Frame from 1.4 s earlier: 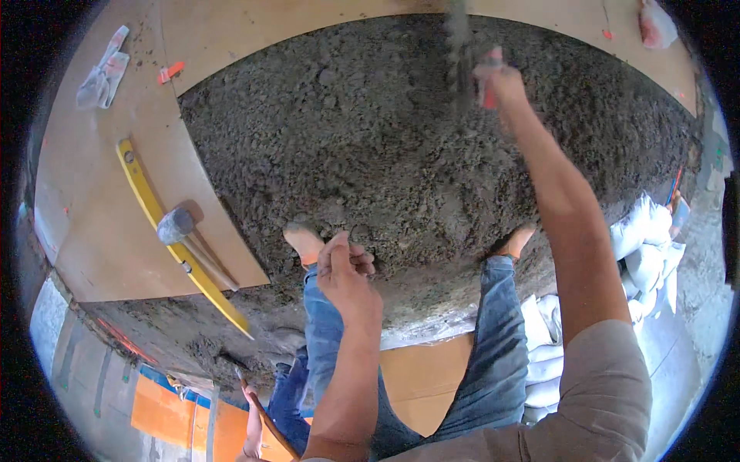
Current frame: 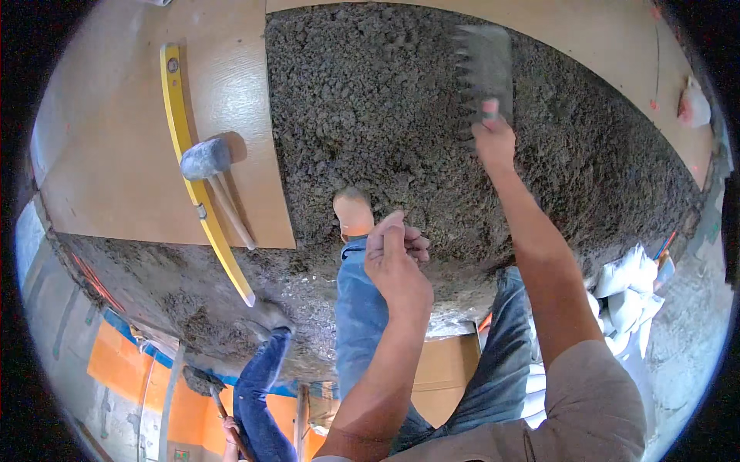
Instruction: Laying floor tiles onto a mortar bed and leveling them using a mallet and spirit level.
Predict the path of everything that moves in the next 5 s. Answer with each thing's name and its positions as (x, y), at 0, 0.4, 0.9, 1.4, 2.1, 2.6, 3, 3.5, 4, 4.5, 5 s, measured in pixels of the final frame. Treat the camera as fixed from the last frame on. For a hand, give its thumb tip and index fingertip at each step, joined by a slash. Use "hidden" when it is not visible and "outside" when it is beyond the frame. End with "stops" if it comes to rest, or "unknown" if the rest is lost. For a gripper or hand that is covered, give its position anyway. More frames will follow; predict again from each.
notched trowel with red handle: (487, 79) (332, 65) (296, 66) (342, 36) (239, 89) (273, 51) (315, 31) (308, 17) (307, 18) (485, 14) (447, 79)
left hand: (394, 222)/(400, 216) (373, 226)/(380, 219) (358, 229)/(365, 219) (357, 230)/(364, 220) (345, 227)/(354, 218) (346, 224)/(353, 214) (347, 218)/(354, 211) (338, 208)/(347, 200) (341, 209)/(349, 200) (345, 208)/(354, 203) (271, 223)/(263, 229)
right hand: (473, 123)/(477, 124) (344, 116)/(348, 121) (310, 113)/(317, 118) (354, 77)/(362, 67) (267, 116)/(275, 118) (305, 79)/(315, 76) (353, 39)/(369, 31) (349, 7)/outside (351, 7)/(355, 1) (534, 12)/(541, 12) (481, 119)/(484, 118)

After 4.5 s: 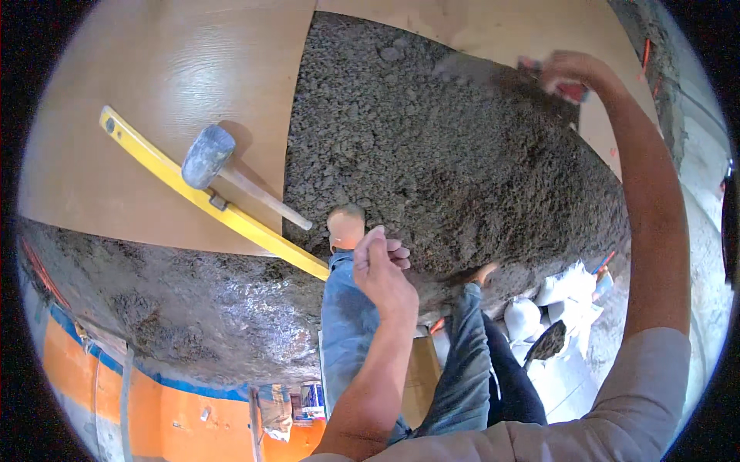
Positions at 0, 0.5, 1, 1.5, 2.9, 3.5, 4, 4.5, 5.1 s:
notched trowel with red handle: (511, 76) (463, 123) (395, 143) (369, 139) (387, 80) (452, 117) (512, 149) (537, 173) (516, 273)
yellow spirit level: (209, 201) (209, 201) (203, 206) (165, 168) (152, 160) stops
left hand: (378, 233)/(382, 228) (262, 231)/(250, 235) (227, 216)/(213, 218) (177, 181)/(157, 186) (483, 318)/(475, 303) (469, 322)/(463, 306) (467, 320)/(457, 308) (465, 316)/(455, 303) (431, 313)/(427, 306)
right hand: (552, 89)/(557, 89) (486, 164)/(485, 161) (432, 176)/(434, 167) (406, 179)/(405, 174) (408, 117)/(411, 111) (429, 161)/(433, 158) (480, 173)/(482, 172) (508, 199)/(511, 199) (498, 297)/(500, 299)

